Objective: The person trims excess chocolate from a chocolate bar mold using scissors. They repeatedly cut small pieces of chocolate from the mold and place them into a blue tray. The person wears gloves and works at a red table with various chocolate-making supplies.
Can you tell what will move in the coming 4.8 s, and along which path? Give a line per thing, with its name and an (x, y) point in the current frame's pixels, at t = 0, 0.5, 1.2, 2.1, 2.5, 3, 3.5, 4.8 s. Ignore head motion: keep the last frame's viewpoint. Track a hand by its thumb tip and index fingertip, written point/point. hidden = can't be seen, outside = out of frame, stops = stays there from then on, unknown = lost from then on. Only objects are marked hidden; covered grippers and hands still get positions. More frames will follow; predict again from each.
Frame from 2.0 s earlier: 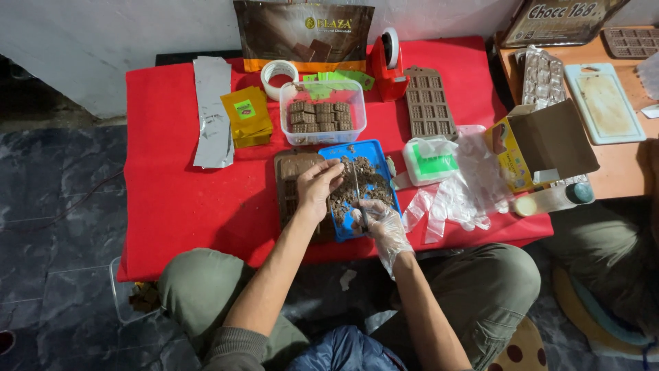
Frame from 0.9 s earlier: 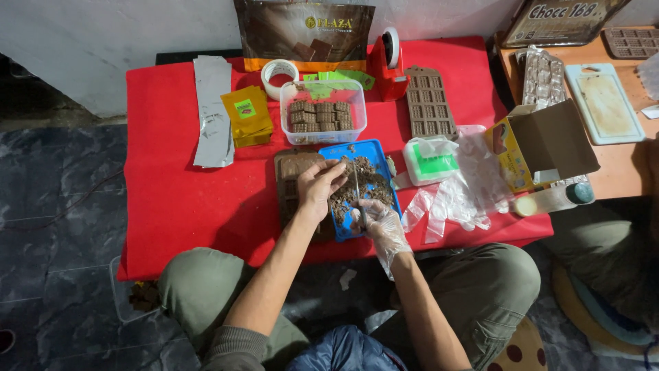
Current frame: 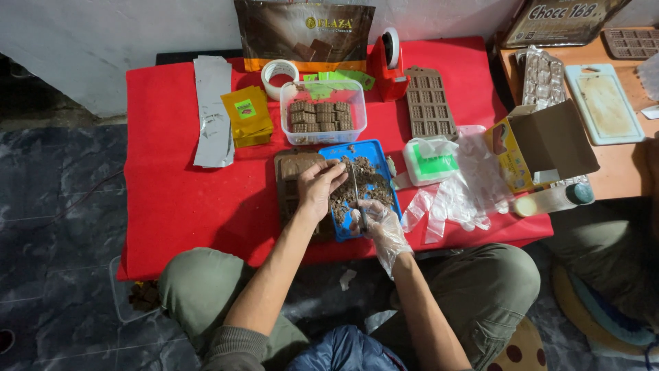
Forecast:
small chocolate bar: (345, 169) (344, 165) (329, 169) (326, 174) (331, 120) (296, 120) hidden hidden
left hand: (346, 164)/(339, 160) (339, 162)/(336, 157) (327, 163)/(322, 157) (324, 167)/(320, 160) (301, 177)/(302, 176) (296, 198)/(270, 178) (292, 200)/(267, 179) (295, 202)/(277, 190)
right hand: (351, 212)/(353, 203) (362, 216)/(363, 199) (364, 217)/(366, 209) (325, 181)/(324, 166) (330, 125)/(325, 114) (296, 126)/(294, 118) (300, 120)/(304, 116) (314, 197)/(319, 185)

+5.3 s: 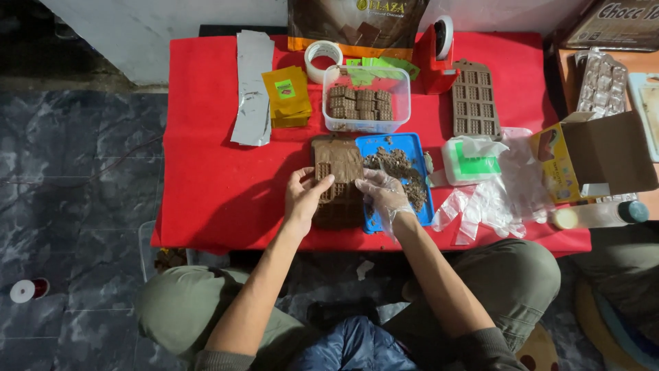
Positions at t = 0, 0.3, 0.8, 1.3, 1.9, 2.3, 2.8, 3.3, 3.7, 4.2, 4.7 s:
brown silicone chocolate mold: (338, 184) (337, 186) (338, 186) (340, 190) (342, 192) (341, 192) (344, 195) (346, 197) (346, 198) (346, 199) (339, 195)
left hand: (337, 177)/(317, 169) (327, 172)/(325, 171) (331, 172)/(328, 171) (336, 176)/(331, 175) (338, 179)/(333, 177) (339, 177)/(334, 176) (342, 178)/(338, 176) (350, 190)/(339, 187) (356, 192)/(327, 174) (360, 191)/(331, 170) (341, 175)/(333, 167)
right hand: (357, 184)/(360, 173) (354, 185)/(357, 174) (352, 182)/(354, 172) (347, 186)/(351, 175) (352, 182)/(354, 173) (352, 183)/(354, 173) (350, 174)/(354, 168) (351, 173)/(353, 166) (347, 178)/(351, 170) (347, 175)/(350, 169) (355, 166)/(365, 160)

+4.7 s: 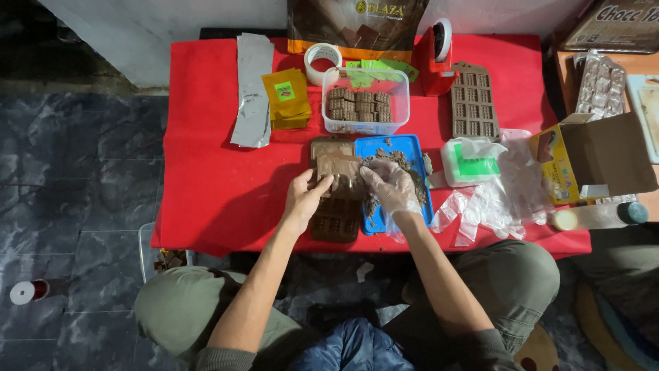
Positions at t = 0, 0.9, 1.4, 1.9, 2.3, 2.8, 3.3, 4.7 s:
small chocolate bar: hidden hidden hidden hidden (352, 182) (352, 182) (352, 182) (394, 165)
left hand: (340, 177)/(332, 169) (332, 172)/(328, 168) (332, 171)/(328, 168) (327, 176)/(324, 170) (338, 194)/(329, 165) (336, 196)/(327, 164) (335, 195)/(325, 165) (339, 173)/(315, 160)
right hand: (354, 168)/(364, 162) (337, 198)/(345, 166) (337, 200)/(344, 166) (338, 198)/(344, 165) (339, 195)/(346, 163) (340, 196)/(345, 164) (339, 196)/(345, 165) (403, 165)/(397, 161)

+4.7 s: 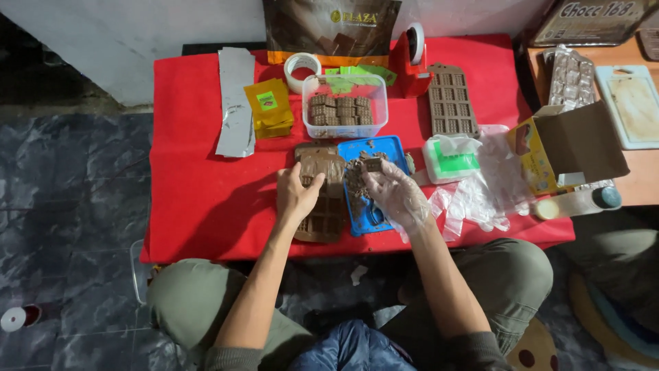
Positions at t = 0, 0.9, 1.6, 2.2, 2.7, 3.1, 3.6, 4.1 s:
black-handled scissors: (373, 209) (373, 209) (377, 195) stops
small chocolate bar: (373, 165) (387, 168) (371, 151) (367, 146) (365, 145) (364, 147) (363, 151) (363, 154)
left hand: (322, 177)/(298, 166) (393, 165)/(393, 140) (379, 151)/(374, 141) (372, 144)/(364, 135) (367, 143)/(362, 134) (364, 146)/(359, 138) (365, 149)/(360, 142) (367, 153)/(364, 147)
right hand: (381, 164)/(375, 161) (399, 162)/(390, 170) (379, 212)/(383, 204) (381, 208)/(383, 195) (386, 212)/(383, 197) (376, 204)/(377, 192) (373, 202)/(372, 190) (380, 203)/(373, 192)

